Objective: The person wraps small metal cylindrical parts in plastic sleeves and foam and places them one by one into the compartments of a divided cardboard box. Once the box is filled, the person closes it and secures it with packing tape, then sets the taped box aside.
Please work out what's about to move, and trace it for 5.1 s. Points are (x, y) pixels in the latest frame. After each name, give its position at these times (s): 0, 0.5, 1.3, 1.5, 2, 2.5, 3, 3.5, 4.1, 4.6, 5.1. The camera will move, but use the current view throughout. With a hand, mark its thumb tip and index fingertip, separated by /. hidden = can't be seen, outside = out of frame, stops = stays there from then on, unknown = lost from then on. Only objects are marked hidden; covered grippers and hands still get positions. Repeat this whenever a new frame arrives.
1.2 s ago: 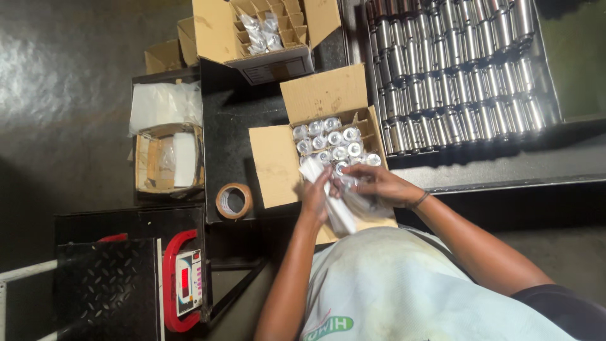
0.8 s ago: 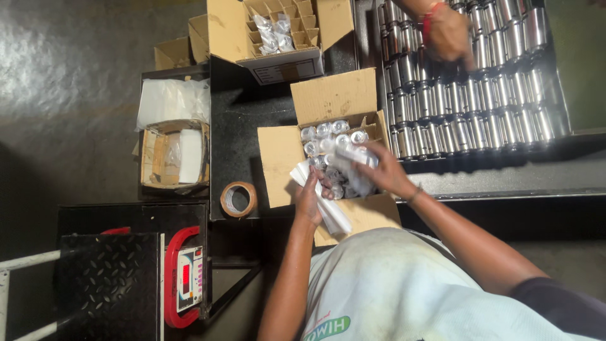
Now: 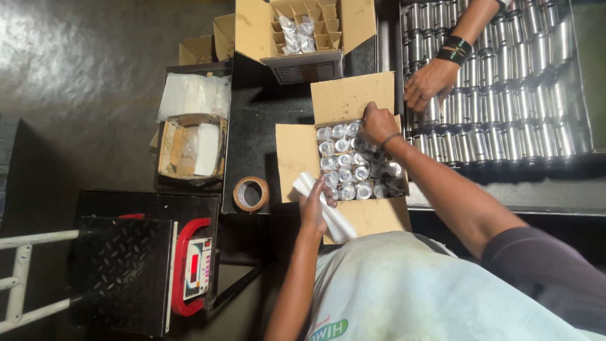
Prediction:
bundle of white plastic sleeves: (325, 207) (339, 203) (351, 169) (334, 170) (339, 171) (337, 205) (335, 211) (352, 198) (347, 174) (383, 182) (347, 205)
shiny metal cylinder: hidden hidden hidden (408, 149) (403, 155) (376, 197) (390, 152) (392, 154) stops
shiny metal cylinder: hidden hidden hidden hidden hidden hidden hidden hidden hidden (401, 185) (390, 140)
clear plastic sleeve: hidden hidden hidden (356, 163) (359, 156) (372, 193) hidden hidden hidden hidden hidden
clear plastic sleeve: hidden hidden hidden hidden hidden hidden hidden (372, 176) (377, 163) (372, 158) (390, 140)
left hand: (323, 177)/(322, 183) (345, 178)/(344, 177) (364, 171)/(357, 169) (349, 172)/(340, 173) (354, 162)/(349, 166) (341, 174)/(344, 177) (342, 186)/(341, 187) (348, 174)/(354, 169) (361, 176)/(351, 178) (388, 180)/(384, 168) (355, 176)/(355, 183)
right hand: (365, 120)/(370, 111) (357, 126)/(370, 113) (376, 187)/(378, 171) (390, 156)/(403, 134) (417, 149)/(406, 163) (381, 189)/(372, 185) (397, 158)/(394, 142) (377, 165)/(377, 166) (453, 168)/(484, 155) (410, 190)/(407, 172) (387, 147)/(388, 135)

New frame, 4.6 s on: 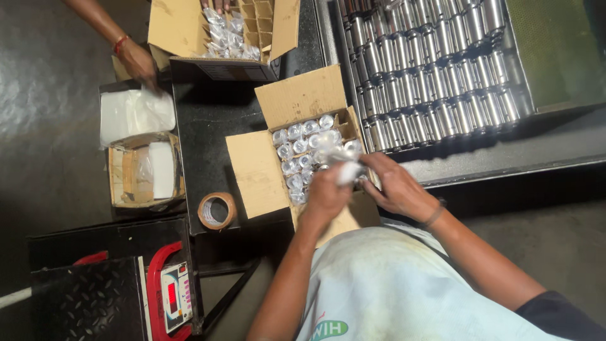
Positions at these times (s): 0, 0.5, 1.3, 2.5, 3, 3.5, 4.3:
bundle of white plastic sleeves: (347, 174) (317, 202) (320, 196) (332, 188) (304, 217) (295, 228) (243, 204)
divided cardboard box: (317, 159) (317, 159) (317, 159) (317, 159) (317, 159) (317, 159) (302, 201)
shiny metal cylinder: (364, 174) (347, 129) stops
shiny metal cylinder: hidden hidden hidden (356, 183) (350, 115) stops
clear plastic sleeve: (331, 152) (348, 128) hidden hidden hidden hidden hidden
clear plastic sleeve: hidden hidden (355, 170) (352, 178) (351, 114) hidden hidden
left hand: (351, 171)/(345, 159) (319, 171)/(321, 178) (325, 168)/(331, 167) (341, 163)/(345, 166) (309, 187)/(312, 193) (303, 230)/(296, 217) (273, 212)/(222, 186)
right hand: (373, 177)/(368, 159) (347, 136)/(345, 123) (357, 154)/(359, 157) (359, 171)/(352, 158) (343, 122)/(348, 104) (358, 128)/(369, 127) (321, 161)/(349, 115)

